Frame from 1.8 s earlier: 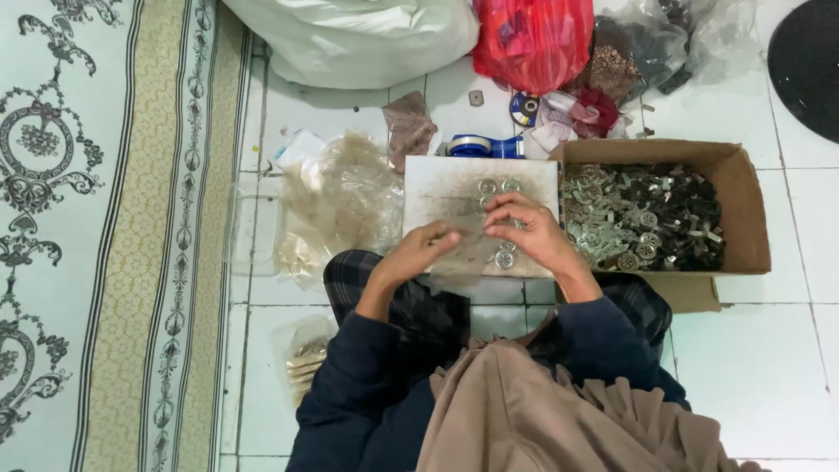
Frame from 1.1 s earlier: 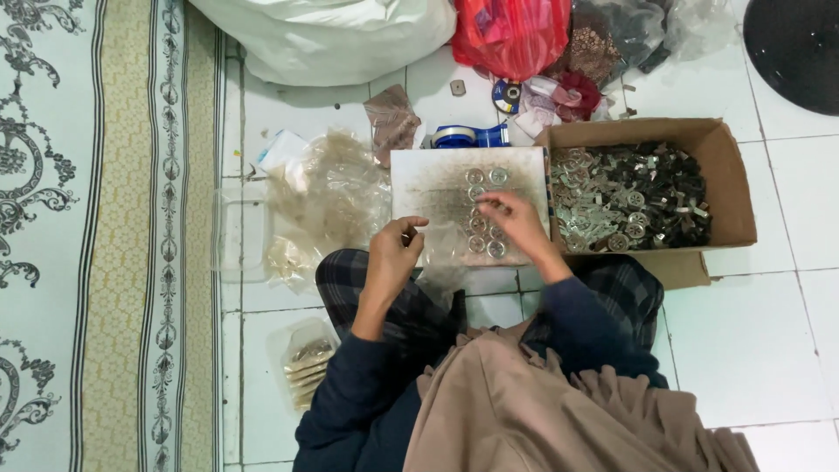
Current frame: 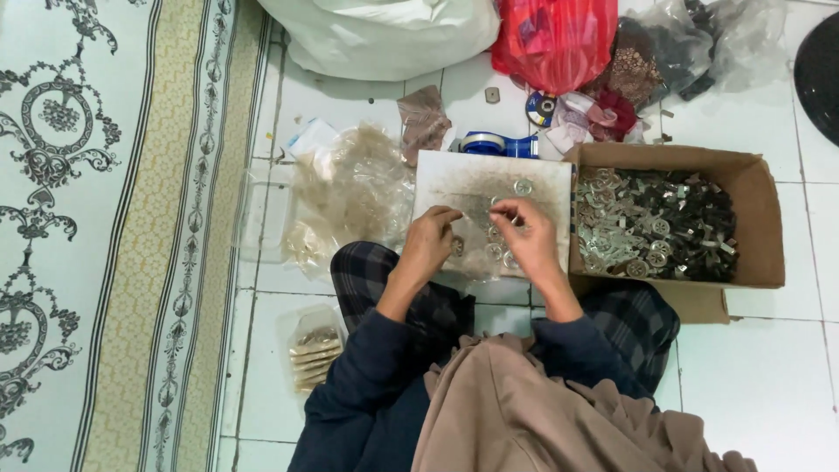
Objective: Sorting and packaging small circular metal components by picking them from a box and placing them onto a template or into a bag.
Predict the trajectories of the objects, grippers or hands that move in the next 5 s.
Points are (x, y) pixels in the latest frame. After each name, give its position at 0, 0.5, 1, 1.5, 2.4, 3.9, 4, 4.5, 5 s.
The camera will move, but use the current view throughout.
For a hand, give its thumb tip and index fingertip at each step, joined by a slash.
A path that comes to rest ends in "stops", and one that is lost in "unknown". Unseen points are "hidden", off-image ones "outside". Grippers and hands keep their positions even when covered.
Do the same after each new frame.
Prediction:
small clear plastic bag: (472, 239) (460, 236) (467, 230) (461, 230) (470, 224) (463, 222) (464, 221) (472, 225) (474, 225)
round silver metal buckle: (522, 187) (524, 188) (499, 199) hidden hidden hidden hidden hidden hidden
left hand: (448, 230)/(462, 216) (437, 225)/(450, 202) (439, 219)/(453, 199) (434, 231)/(450, 197) (446, 213)/(458, 187) (441, 210)/(457, 185) (440, 213)/(456, 189) (452, 219)/(467, 191) (452, 220)/(468, 193)
right hand: (487, 217)/(491, 208) (506, 211)/(511, 199) (506, 201)/(512, 190) (534, 187)/(540, 177) (482, 194)/(487, 178) (519, 223)/(522, 205) (517, 225)/(520, 207) (518, 223)/(527, 207) (518, 220)/(526, 211)

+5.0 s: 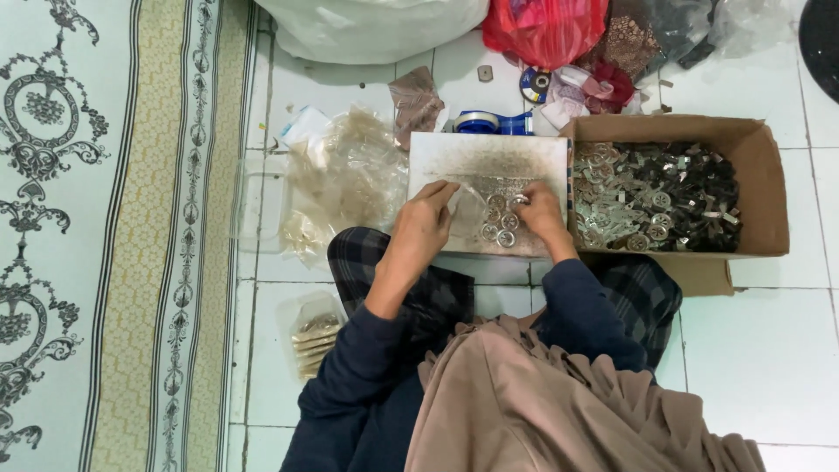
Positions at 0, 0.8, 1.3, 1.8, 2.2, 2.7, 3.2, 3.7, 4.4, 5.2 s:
small clear plastic bag: (465, 212) (461, 199) (463, 196) (465, 189) (460, 192) (473, 198) (470, 192) (477, 200) stops
round silver metal buckle: (497, 202) (496, 208) (499, 204) (452, 196) hidden hidden hidden hidden hidden hidden
round silver metal buckle: (493, 215) (493, 215) (493, 215) (493, 215) (499, 205) (510, 182) hidden hidden hidden hidden
round silver metal buckle: (505, 239) (505, 239) (505, 239) (505, 239) (505, 239) (505, 239) (505, 239) (516, 238) (504, 167) hidden
round silver metal buckle: (510, 222) (510, 222) (510, 222) (510, 222) (510, 222) (510, 222) (510, 222) (510, 222) (510, 222) (524, 201)
left hand: (443, 208)/(458, 180) (438, 194)/(451, 162) (440, 192)/(454, 158) (434, 185)/(447, 155) (438, 191)/(452, 157) (452, 192)/(465, 161) (447, 188)/(461, 156) (456, 194)/(469, 165) (454, 193)/(466, 160) (460, 193)/(473, 162)
right hand: (515, 205)/(523, 195) (495, 213)/(491, 198) (503, 217)/(503, 207) (490, 163)/(492, 151) (499, 216)/(504, 199) (516, 183)/(526, 168) (515, 185)/(519, 172) (510, 246)/(515, 231) (504, 180)/(507, 169) (528, 205)/(530, 195)

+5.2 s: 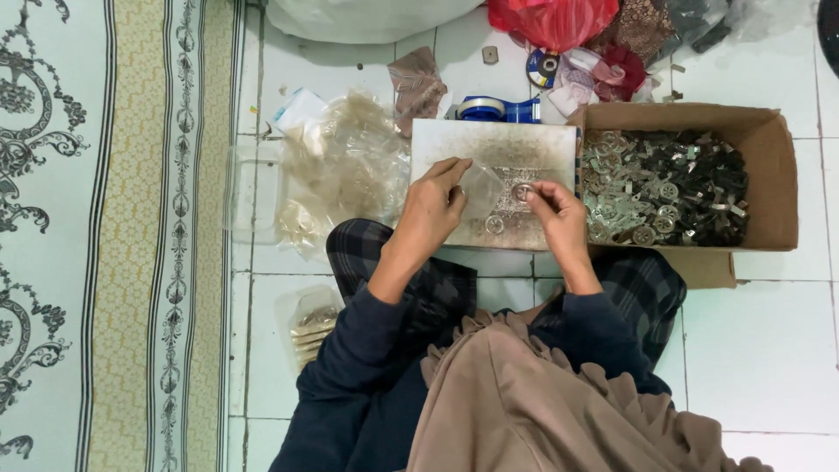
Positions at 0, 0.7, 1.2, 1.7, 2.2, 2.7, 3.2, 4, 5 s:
small clear plastic bag: (480, 193) (476, 189) (472, 194) (468, 184) (464, 205) (470, 182) (471, 181) (483, 186) (475, 188)
left hand: (457, 189)/(470, 157) (451, 186)/(465, 154) (447, 190)/(464, 158) (435, 184)/(448, 143) (440, 185)/(462, 143) (461, 229)/(444, 184) (465, 221)/(465, 225) (453, 234)/(451, 215) (478, 264)/(479, 228)
right hand: (526, 197)/(528, 187) (487, 231)/(498, 209) (499, 223)/(506, 203) (508, 164)/(508, 135) (447, 216)/(457, 187) (461, 206)/(470, 194) (469, 199)/(482, 199) (480, 197)/(488, 190) (468, 161)/(476, 159)

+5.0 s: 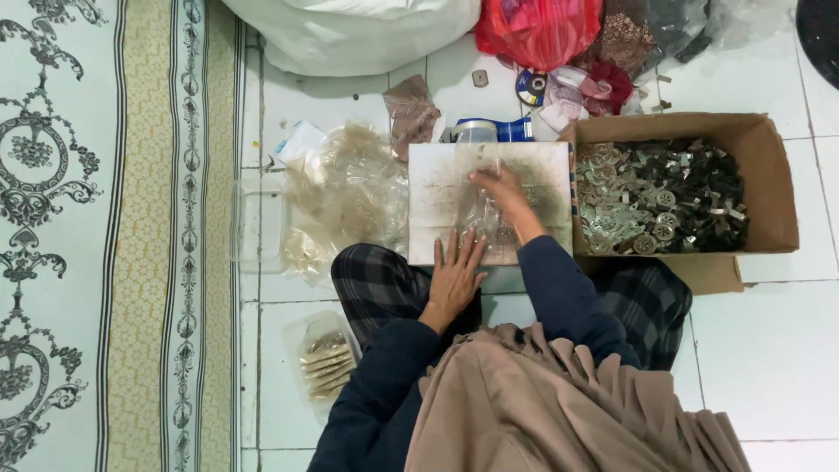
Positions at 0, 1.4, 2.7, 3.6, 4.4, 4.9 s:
small clear plastic bag: (478, 199) (466, 253) (472, 248) stops
left hand: (486, 274)/(484, 238) (466, 243)/(464, 212) (483, 240)/(482, 212) (485, 235)/(479, 209) stops
right hand: (469, 174)/(477, 171) (487, 232)/(470, 205) (481, 272)/(484, 267) (474, 297)/(465, 288) (514, 274)/(513, 269) (495, 290)/(505, 276)

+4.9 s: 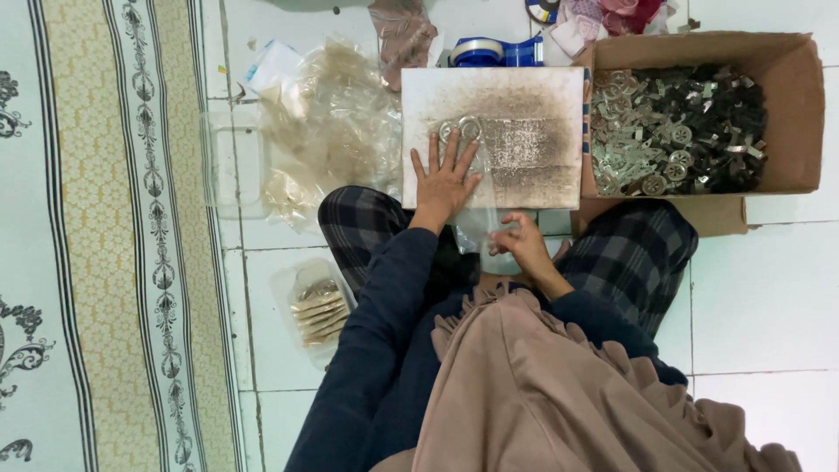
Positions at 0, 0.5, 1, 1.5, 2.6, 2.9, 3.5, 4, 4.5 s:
small clear plastic bag: (473, 187) (468, 189) (469, 184) (468, 184) (460, 165) stops
left hand: (480, 174)/(474, 145) (450, 182)/(460, 152) (453, 216)/(463, 203) (452, 221)/(459, 211) (436, 169)/(431, 171) (451, 185)/(446, 161) (462, 213)/(460, 167) (457, 209)/(462, 173) (458, 203)/(461, 188)
right hand: (490, 236)/(501, 221) (523, 229)/(516, 215) (496, 219)/(477, 199) (490, 217)/(478, 200) (478, 162)/(490, 149) (476, 168)/(472, 159) (474, 170)/(479, 158) (468, 204)/(474, 164) (472, 213)/(481, 180)

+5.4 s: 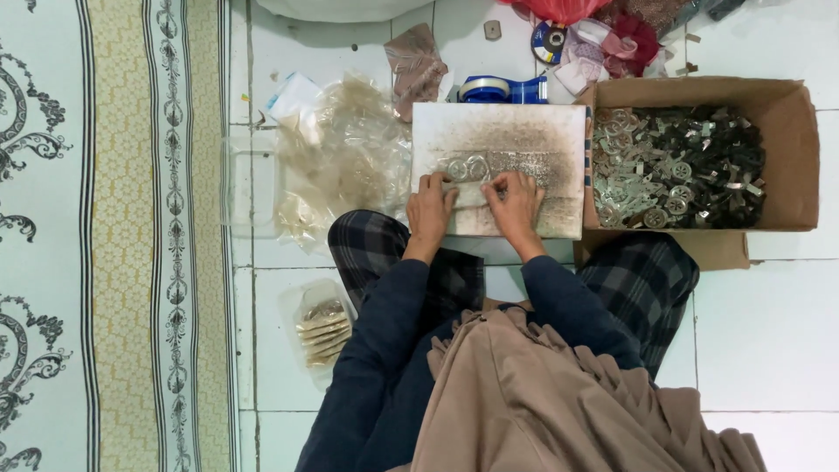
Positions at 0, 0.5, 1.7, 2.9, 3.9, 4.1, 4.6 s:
left hand: (455, 191)/(447, 180) (461, 194)/(466, 185) (452, 195)/(448, 193) (449, 190)/(452, 183) (487, 218)/(485, 188) (481, 219)/(488, 191) (478, 213)/(488, 186)
right hand: (483, 188)/(495, 184) (487, 186)/(491, 182) (490, 191)/(497, 187) (487, 176)/(499, 179) (511, 157)/(515, 162) (543, 114)/(544, 110) (534, 97)/(534, 98)

